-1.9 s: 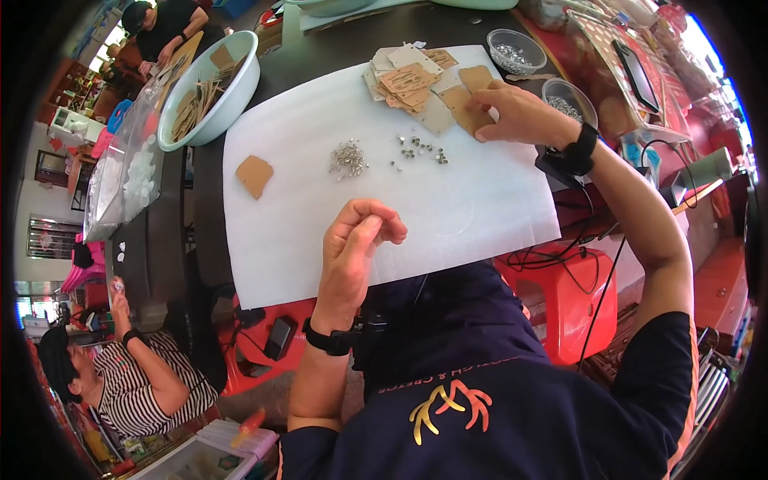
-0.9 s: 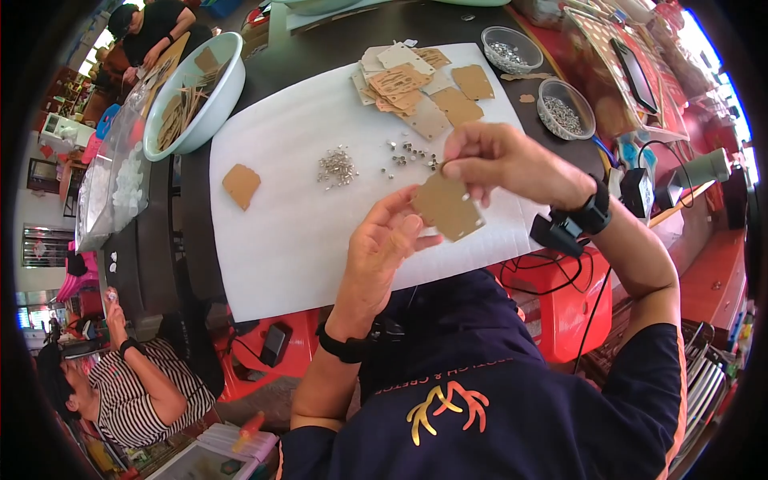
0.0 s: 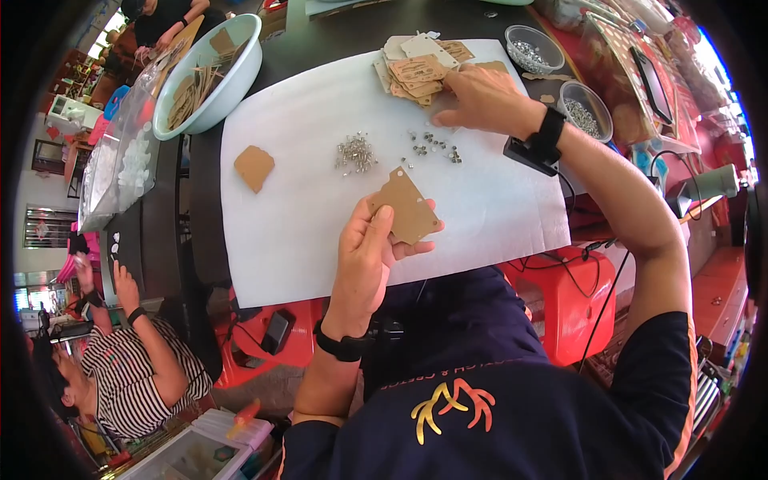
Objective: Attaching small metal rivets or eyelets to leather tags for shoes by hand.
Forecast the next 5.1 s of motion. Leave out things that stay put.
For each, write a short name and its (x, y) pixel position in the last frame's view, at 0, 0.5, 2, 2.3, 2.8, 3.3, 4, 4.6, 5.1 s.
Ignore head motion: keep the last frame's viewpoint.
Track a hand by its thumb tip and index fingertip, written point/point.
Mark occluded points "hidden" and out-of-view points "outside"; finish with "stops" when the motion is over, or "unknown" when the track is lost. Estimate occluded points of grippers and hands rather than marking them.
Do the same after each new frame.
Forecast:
brown printed leather tag: (406, 208) (395, 203) (393, 211) (425, 204) (432, 208) (423, 206) (431, 213) (432, 215) (428, 229)
off-white backing tag: (440, 106) (473, 96) (425, 196) (425, 196) (421, 161) (414, 168) (419, 174) (415, 180) (437, 185)
left hand: (386, 206)/(404, 190) (384, 209)/(394, 185) (411, 211)/(422, 186) (410, 220)/(421, 192) (391, 221)/(398, 179) (410, 212)/(424, 204) (412, 212)/(433, 217) (420, 218)/(435, 220) (406, 215)/(419, 224)
right hand: (442, 117)/(458, 95) (493, 84)/(502, 82) (452, 200)/(447, 184) (456, 188)/(458, 202) (458, 199)/(444, 203) (441, 215)/(439, 199) (447, 199)/(439, 191) (448, 195)/(433, 168) (434, 204)/(433, 194)

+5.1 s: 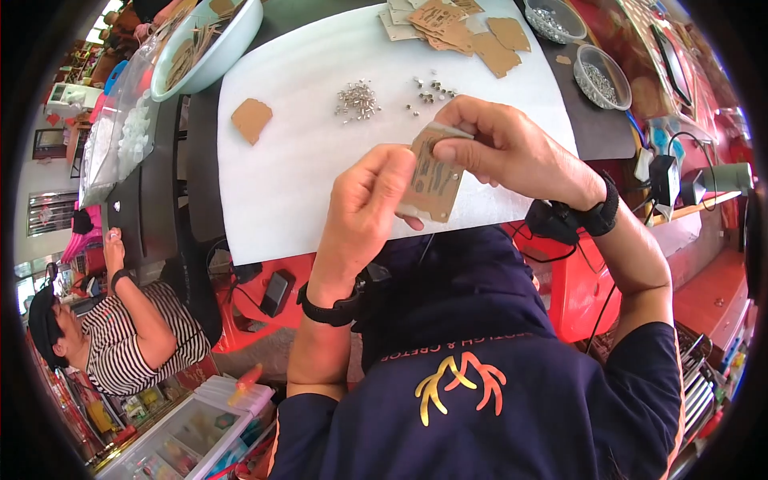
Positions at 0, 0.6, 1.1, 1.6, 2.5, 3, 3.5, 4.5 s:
brown printed leather tag: (433, 178) (435, 153) (440, 149) (435, 152) (415, 153) (419, 171) (422, 172) (408, 175)
off-white backing tag: (445, 130) (393, 152) (397, 158) (396, 152) (369, 152) (367, 161) (374, 162) (360, 166)
left hand: (409, 160)/(424, 172) (393, 166)/(424, 143) (389, 163)/(425, 146) (395, 160)/(431, 141) (372, 159)/(410, 143) (381, 167)/(407, 148) (385, 167)/(417, 154) (380, 169)/(400, 156)
right hand: (441, 150)/(440, 141) (466, 125)/(446, 125) (473, 123)/(444, 125) (463, 132)/(446, 115) (447, 147)/(448, 99) (453, 143)/(434, 133) (452, 149)/(441, 152) (433, 159)/(429, 162)

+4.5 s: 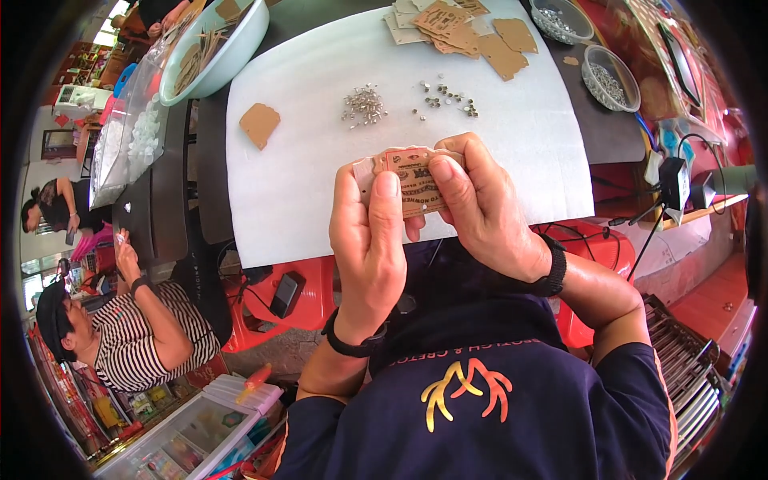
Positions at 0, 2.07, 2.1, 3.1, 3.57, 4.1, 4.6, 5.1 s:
brown printed leather tag: (412, 181) (421, 194) (422, 194) (449, 204) (443, 197) (437, 196) (442, 203) (408, 211)
off-white backing tag: (364, 173) (378, 172) (382, 173) (410, 185) (402, 178) (398, 180) (407, 179) (371, 190)
left hand: (383, 176)/(403, 162) (398, 179)/(401, 174) (401, 180)/(403, 175) (430, 191)/(417, 195) (423, 182)/(411, 184) (422, 181)/(416, 165) (422, 184)/(421, 167) (391, 192)/(389, 177)
right hand: (436, 165)/(432, 168) (403, 154)/(404, 153) (406, 156)/(407, 155) (442, 174)/(444, 179) (444, 175)/(431, 168) (443, 175)/(436, 167) (449, 177)/(438, 145) (441, 120)/(443, 118)

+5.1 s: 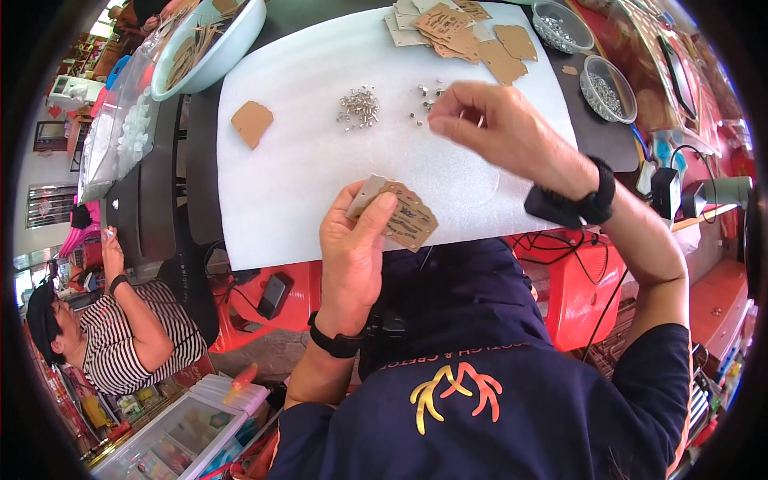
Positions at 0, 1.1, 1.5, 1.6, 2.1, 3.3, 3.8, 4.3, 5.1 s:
brown printed leather tag: (403, 217) (386, 208) (388, 208) (388, 207) (387, 207) (427, 186) (423, 188) (410, 192) (414, 193)
off-white backing tag: (367, 194) (349, 189) (350, 188) (351, 187) (349, 187) (393, 164) (394, 171) (407, 185) (414, 183)
small metal rivet cap: hidden hidden hidden hidden hidden (423, 158) (423, 161) (433, 170) (439, 177)
left hand: (387, 198)/(385, 181) (367, 191)/(364, 174) (369, 191)/(365, 173) (369, 190)/(366, 173) (369, 189)/(365, 172) (412, 162)/(407, 150) (415, 170)/(407, 158) (422, 185)/(416, 169) (431, 187)/(418, 177)
right hand: (441, 126)/(442, 124) (435, 108)/(443, 107) (419, 106)/(423, 105) (421, 110)/(423, 108) (423, 124)/(432, 125) (435, 167)/(439, 157) (433, 172)/(439, 159) (437, 181)/(446, 168) (440, 182)/(446, 167)

